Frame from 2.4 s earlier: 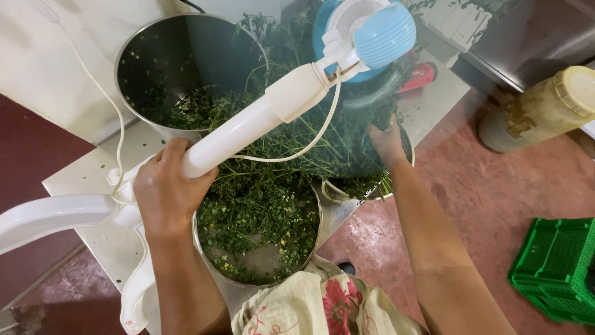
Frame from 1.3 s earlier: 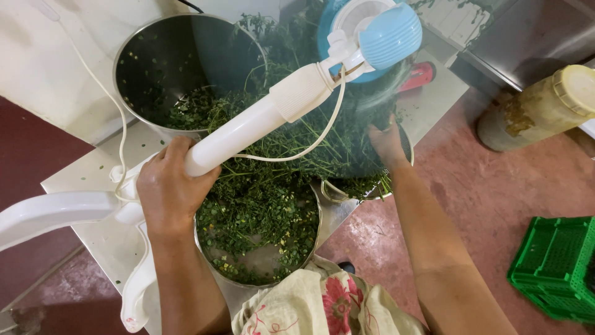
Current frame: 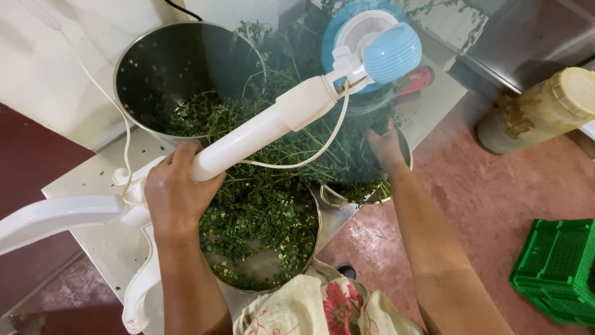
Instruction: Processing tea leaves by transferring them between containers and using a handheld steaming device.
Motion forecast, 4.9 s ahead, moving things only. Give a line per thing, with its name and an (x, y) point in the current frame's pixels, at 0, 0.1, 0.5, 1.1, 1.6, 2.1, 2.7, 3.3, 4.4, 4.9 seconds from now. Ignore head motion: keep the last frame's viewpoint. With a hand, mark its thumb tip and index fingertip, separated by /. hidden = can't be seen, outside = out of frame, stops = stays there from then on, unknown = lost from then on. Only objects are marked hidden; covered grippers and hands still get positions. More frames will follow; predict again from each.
white and blue pedestal fan: (284, 114) (284, 113) (281, 115) (283, 113) (287, 113) (287, 113) (295, 108) stops
left hand: (225, 168)/(199, 152) (225, 168)/(200, 153) (224, 170)/(199, 156) (225, 168)/(199, 152) (226, 169)/(202, 153) (227, 168)/(202, 153) (232, 160)/(210, 147) stops
right hand: (364, 127)/(388, 118) (365, 127)/(387, 119) (372, 124)/(390, 119) (374, 124)/(383, 120) (365, 131)/(379, 121) (365, 129)/(380, 118) (372, 129)/(379, 120) (368, 135)/(371, 118) (368, 134)/(381, 117) (368, 136)/(378, 119)

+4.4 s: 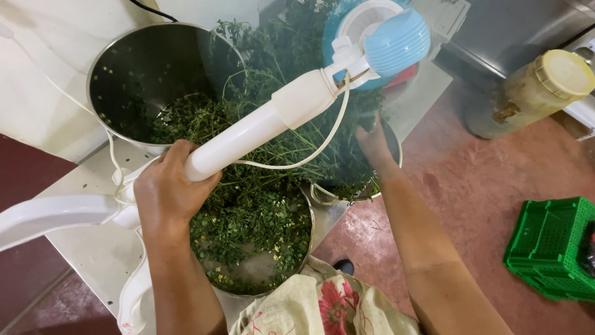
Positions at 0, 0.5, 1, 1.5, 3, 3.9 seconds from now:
right hand: (357, 129)/(368, 111) (357, 131)/(365, 113) (356, 133)/(362, 115) (356, 134)/(363, 115) (357, 117)/(364, 111) (358, 129)/(374, 110)

